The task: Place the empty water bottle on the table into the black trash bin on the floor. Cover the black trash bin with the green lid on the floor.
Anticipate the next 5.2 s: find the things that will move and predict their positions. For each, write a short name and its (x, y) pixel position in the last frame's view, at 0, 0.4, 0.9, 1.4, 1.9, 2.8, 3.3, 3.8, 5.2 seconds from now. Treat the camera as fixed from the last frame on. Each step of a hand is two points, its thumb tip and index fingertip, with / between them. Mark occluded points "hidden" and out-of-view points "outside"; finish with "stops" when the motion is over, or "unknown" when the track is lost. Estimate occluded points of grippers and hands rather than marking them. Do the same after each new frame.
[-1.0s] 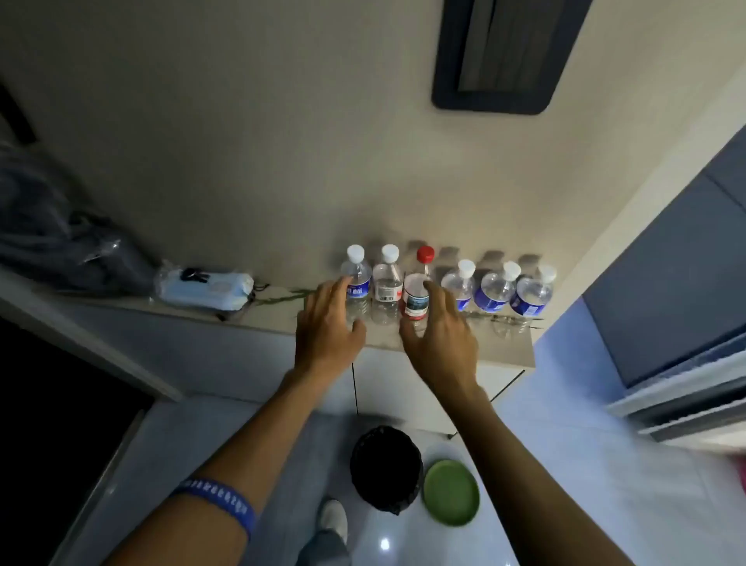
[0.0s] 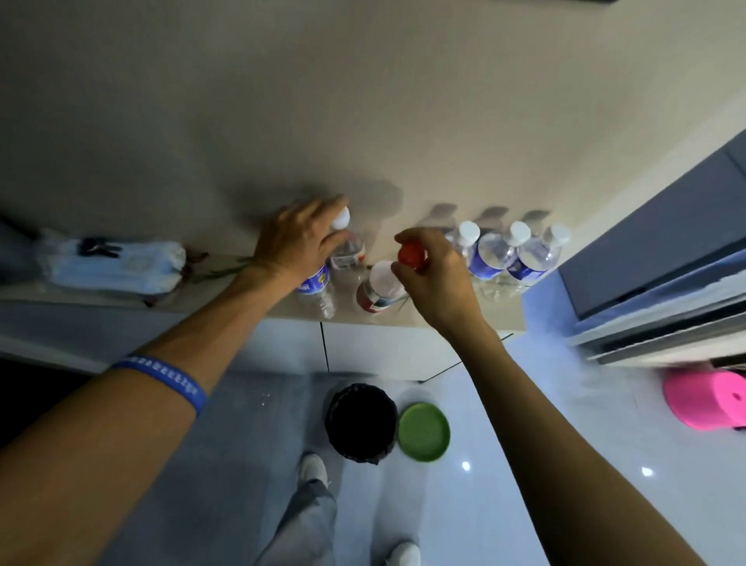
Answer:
clear bottle with blue label and white cap: (312, 284) (342, 483) (359, 435) hidden hidden hidden (342, 424) stops
clear bottle with white-red label and white cap: (346, 251) (363, 416) (371, 404) (364, 415) (354, 408) stops
clear bottle with red cap: (384, 284) (398, 435) (382, 428) (375, 421) (370, 411) stops
clear bottle with blue label and white cap: (462, 247) (462, 247) (462, 247) (462, 247) (462, 247) (462, 247) (462, 247) (437, 307) (358, 471)
clear bottle with blue label and white cap: (492, 257) (492, 257) (492, 257) (492, 257) (492, 257) (492, 257) (492, 257) (485, 262) (366, 424)
clear bottle with blue label and white cap: (532, 261) (532, 261) (532, 261) (532, 261) (532, 261) (532, 261) (527, 278) (521, 298) (374, 432)
left hand: (351, 233)/(338, 207) (361, 417)/(342, 392) (374, 409)/(366, 399) (367, 418)/(363, 408) (342, 422)/(349, 409) (370, 395)/(370, 377) (518, 247)/(505, 200) (517, 255)/(514, 219) (366, 426)/(360, 417)
right hand: (399, 268)/(400, 240) (417, 413)/(425, 385) (388, 427)/(390, 419) (376, 418)/(380, 411) (371, 410)/(374, 404) (413, 390)/(422, 375) (546, 231)/(576, 197) (516, 240)/(520, 220) (379, 443)/(377, 435)

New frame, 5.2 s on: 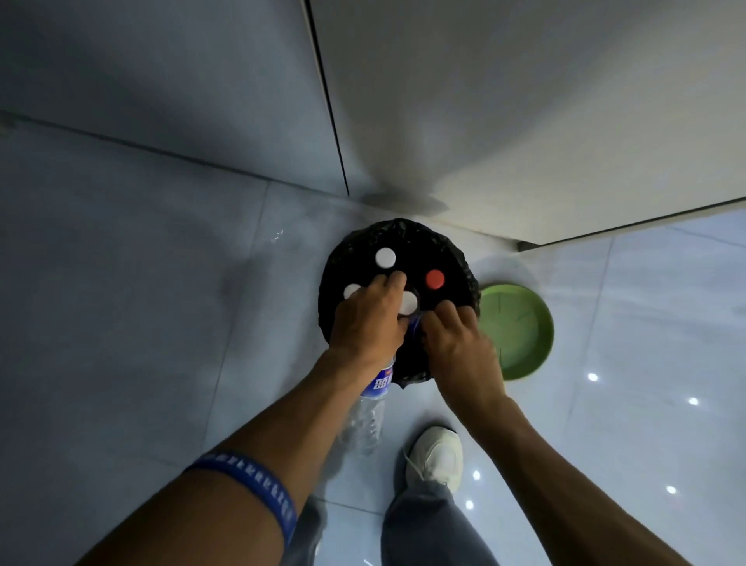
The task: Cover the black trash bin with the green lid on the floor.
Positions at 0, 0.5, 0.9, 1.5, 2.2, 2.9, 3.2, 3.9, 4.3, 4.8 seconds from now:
clear bottle with blue label and white cap: (373, 391) (376, 374) (392, 346) (378, 342) (378, 342) (378, 342) (378, 342) (378, 342) hidden hidden
round green lid: (508, 331) (508, 331) (508, 331) (508, 331) (508, 331) (508, 331) (507, 333) (596, 346) (401, 290) (400, 312)
left hand: (408, 314)/(399, 291) (400, 317)/(368, 329) (410, 380)/(401, 351) (385, 387)/(381, 336) (407, 398)/(399, 340) (504, 403)/(492, 368) (482, 344)/(474, 350) (516, 372)/(504, 353) (335, 318)/(328, 306) (372, 364)/(333, 279)
right hand: (431, 353)/(430, 337) (454, 375)/(454, 359) (420, 385)/(423, 365) (395, 341)/(393, 290) (432, 397)/(436, 335) (512, 402)/(524, 372) (509, 379)/(515, 362) (616, 418)/(647, 403) (473, 328)/(480, 313) (422, 363)/(477, 298)

